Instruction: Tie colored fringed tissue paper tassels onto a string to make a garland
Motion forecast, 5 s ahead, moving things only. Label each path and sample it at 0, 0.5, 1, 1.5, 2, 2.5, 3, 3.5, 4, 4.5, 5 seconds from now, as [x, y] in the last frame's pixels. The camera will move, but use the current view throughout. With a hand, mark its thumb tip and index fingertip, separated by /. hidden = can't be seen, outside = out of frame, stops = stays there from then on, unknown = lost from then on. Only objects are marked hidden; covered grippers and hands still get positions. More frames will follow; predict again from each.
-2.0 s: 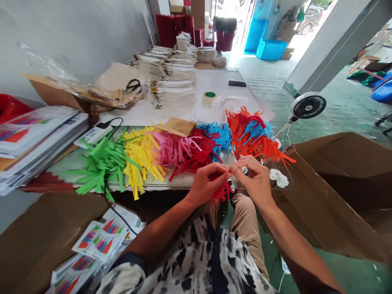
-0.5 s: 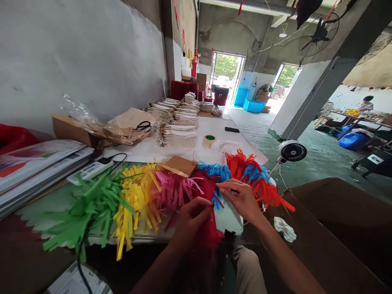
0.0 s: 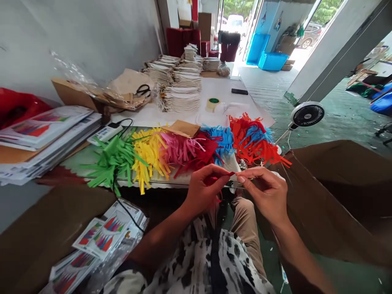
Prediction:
red fringed tissue tassel: [219, 183] [225, 188] [230, 196] [235, 201] [234, 168] [250, 115] [243, 125] stops
pink fringed tissue sheet: hidden hidden hidden hidden hidden hidden hidden hidden [176, 145] [174, 136] [183, 142]
left hand: [232, 176]/[229, 176] [241, 187]/[238, 186] [245, 191]/[238, 186] [240, 192]/[237, 202] [232, 178]/[230, 185] [220, 177]/[223, 183] [213, 160]/[213, 160] [200, 154]/[201, 153] [165, 134]/[161, 134] [171, 131]/[172, 131] [189, 152]/[190, 151]
right hand: [240, 177]/[239, 175] [244, 185]/[244, 182] [247, 188]/[245, 189] [249, 185]/[244, 186] [251, 142]/[247, 148] [243, 131]/[235, 125] [241, 142]/[235, 140] [207, 156]/[200, 150] [194, 153]/[186, 150] [205, 148]/[194, 142] [205, 199]/[194, 185]

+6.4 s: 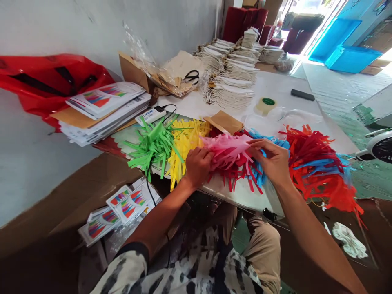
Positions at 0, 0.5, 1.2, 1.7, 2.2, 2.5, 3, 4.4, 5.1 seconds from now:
pink fringed tissue sheet: [230, 149] [249, 162] [288, 188] [301, 221] [318, 252] [309, 271] [276, 202] stops
left hand: [213, 156]/[214, 154] [205, 151]/[207, 150] [227, 158]/[236, 151] [333, 217]/[320, 202] [375, 271]/[342, 252] [384, 291]/[333, 252] [274, 183]/[279, 173] [269, 196]/[265, 194] [272, 190]/[269, 186]

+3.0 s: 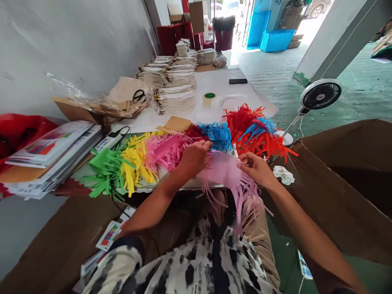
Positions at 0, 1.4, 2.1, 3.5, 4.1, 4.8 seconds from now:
pink fringed tissue sheet: [225, 171] [233, 173] [233, 172] [238, 175] [240, 180] [235, 178]
left hand: [215, 158]/[217, 149] [222, 170]/[221, 170] [223, 164]/[221, 162] [227, 189]/[231, 181] [236, 191]/[240, 184] [222, 172]/[218, 175]
right hand: [237, 165]/[239, 161] [245, 175]/[250, 182] [243, 172]/[249, 179] [248, 192]/[243, 182] [250, 188]/[243, 184] [248, 180]/[251, 183]

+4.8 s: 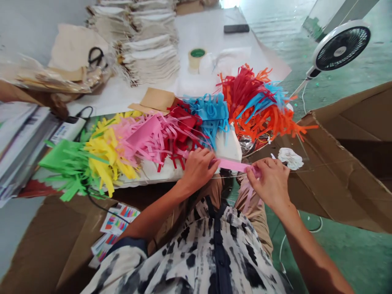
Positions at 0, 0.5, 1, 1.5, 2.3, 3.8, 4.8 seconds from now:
pink fringed tissue sheet: [233, 166] [236, 167] [244, 168] [237, 165] [235, 164] [234, 163] [236, 178]
left hand: [218, 160]/[213, 164] [223, 170]/[232, 169] [230, 172]/[235, 171] [229, 166]/[226, 166] [224, 159]/[224, 157] [226, 160]/[222, 161] [230, 184]/[234, 180]
right hand: [249, 168]/[252, 170] [251, 179]/[241, 168] [254, 185]/[251, 171] [247, 170]/[248, 169] [248, 165]/[253, 168] [246, 164]/[247, 165] [242, 181]/[237, 177]

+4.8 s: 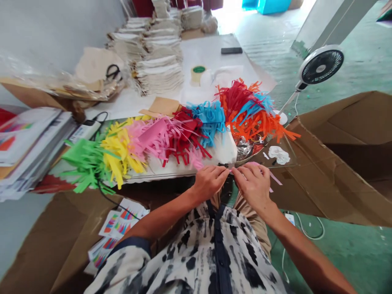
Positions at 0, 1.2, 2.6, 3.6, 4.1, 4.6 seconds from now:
pink fringed tissue sheet: [231, 170] [207, 173] [177, 172] [217, 219] [226, 216] [230, 216]
left hand: [226, 175]/[230, 172] [210, 162]/[206, 165] [184, 152]/[188, 156] [220, 221]/[221, 221] [230, 218]/[231, 219] [235, 222]/[234, 217]
right hand: [237, 173]/[232, 169] [207, 155]/[209, 159] [187, 123]/[189, 124] [225, 219]/[225, 217] [235, 220]/[234, 219] [239, 222]/[238, 220]

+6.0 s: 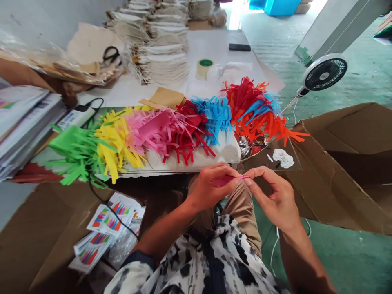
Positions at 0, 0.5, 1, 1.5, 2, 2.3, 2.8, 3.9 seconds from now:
pink fringed tissue sheet: [236, 179] [241, 172] [237, 173] [235, 169] [243, 85] [234, 90] [233, 94] [233, 94]
pink fringed tissue sheet: [155, 126] [155, 126] [155, 126] [155, 126] [155, 126] [155, 126] [159, 126] [156, 108]
left hand: [241, 180]/[241, 182] [239, 175]/[240, 177] [241, 176]/[243, 174] [234, 167]/[234, 175] [176, 135]/[175, 132] [146, 129]/[149, 125] [146, 126]/[152, 126] [128, 134]/[131, 133]
right hand: [247, 181]/[245, 179] [246, 174]/[245, 174] [248, 173]/[246, 176] [244, 168]/[241, 166] [251, 75]/[244, 63] [224, 108]/[223, 97] [176, 124]/[171, 120] [163, 75]/[163, 78]

